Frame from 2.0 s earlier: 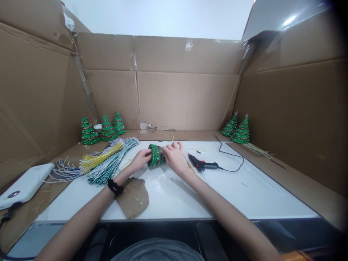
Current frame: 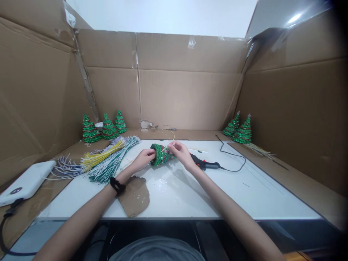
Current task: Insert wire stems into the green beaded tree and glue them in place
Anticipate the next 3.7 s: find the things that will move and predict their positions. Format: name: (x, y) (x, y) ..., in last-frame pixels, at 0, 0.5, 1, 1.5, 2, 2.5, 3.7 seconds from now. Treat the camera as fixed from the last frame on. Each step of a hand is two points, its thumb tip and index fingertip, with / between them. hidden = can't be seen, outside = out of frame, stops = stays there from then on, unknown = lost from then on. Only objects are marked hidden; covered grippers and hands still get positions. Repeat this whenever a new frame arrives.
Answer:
right hand: (169, 144)/(170, 148) (164, 148)/(163, 152) (164, 148)/(165, 152) (164, 152)/(165, 156) (165, 149)/(165, 153) (168, 145)/(170, 148) (169, 143)/(168, 146)

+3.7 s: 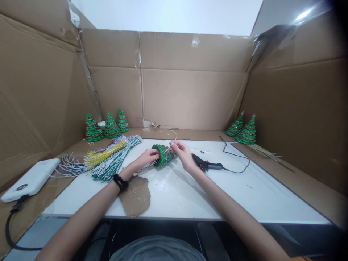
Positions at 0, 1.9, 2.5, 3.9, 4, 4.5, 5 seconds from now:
black hot glue gun: (205, 165) (205, 165) (205, 165) (205, 165) (202, 163) (192, 150) (180, 158)
right hand: (172, 143)/(170, 145) (168, 149)/(166, 147) (167, 149)/(168, 153) (209, 158)/(198, 152) (216, 168)/(202, 160) (189, 153)/(195, 156) (178, 161)/(188, 165)

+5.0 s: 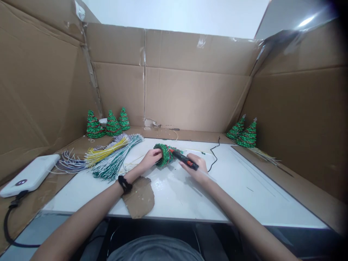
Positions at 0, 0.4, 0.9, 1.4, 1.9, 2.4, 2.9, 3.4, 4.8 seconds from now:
black hot glue gun: (184, 159) (184, 160) (183, 162) (183, 162) (184, 162) (185, 161) (185, 162) (185, 162) (202, 167)
right hand: (180, 162)/(190, 166) (179, 163)/(184, 162) (185, 160)/(183, 160) (185, 161)/(184, 160) (186, 161)/(185, 161) (180, 165)/(188, 165) (179, 164)/(188, 165) (178, 164)/(188, 166) (212, 165)/(200, 159)

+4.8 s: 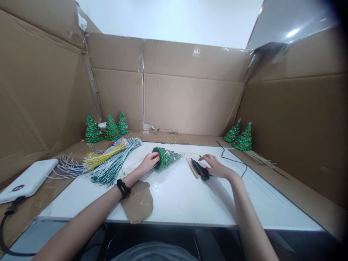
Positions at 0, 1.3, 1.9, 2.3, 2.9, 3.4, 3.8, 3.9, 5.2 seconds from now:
right hand: (210, 167)/(199, 162) (166, 150)/(165, 150) (166, 150)/(164, 149) (165, 151)/(164, 149) (163, 151)/(161, 147) (161, 152)/(157, 147) stops

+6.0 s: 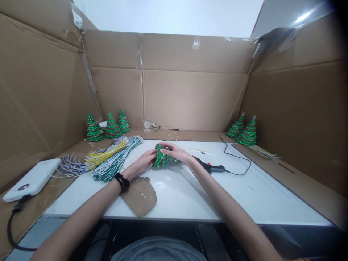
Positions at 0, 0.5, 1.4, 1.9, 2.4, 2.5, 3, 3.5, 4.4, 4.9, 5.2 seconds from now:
right hand: (161, 150)/(157, 145) (161, 149)/(158, 145) (160, 149)/(158, 145) (162, 149)/(158, 145) (161, 149)/(158, 145) (161, 149)/(158, 146) (161, 149)/(158, 146) (169, 140)/(166, 145) (201, 132)/(199, 140) (213, 133)/(214, 136) (223, 138)/(223, 142)

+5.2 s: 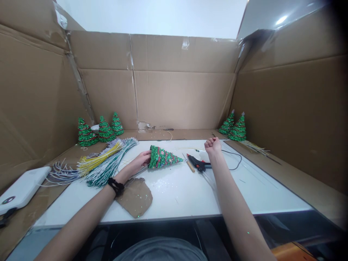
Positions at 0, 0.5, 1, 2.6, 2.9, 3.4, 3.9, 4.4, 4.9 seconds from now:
small wooden-handled tool: (190, 166) (190, 166) (190, 166) (184, 155) (182, 153) hidden hidden hidden (182, 151)
right hand: (215, 136)/(215, 140) (201, 128)/(201, 134) (202, 127)/(202, 137) (183, 141)/(181, 143) (183, 132)/(184, 142) unknown

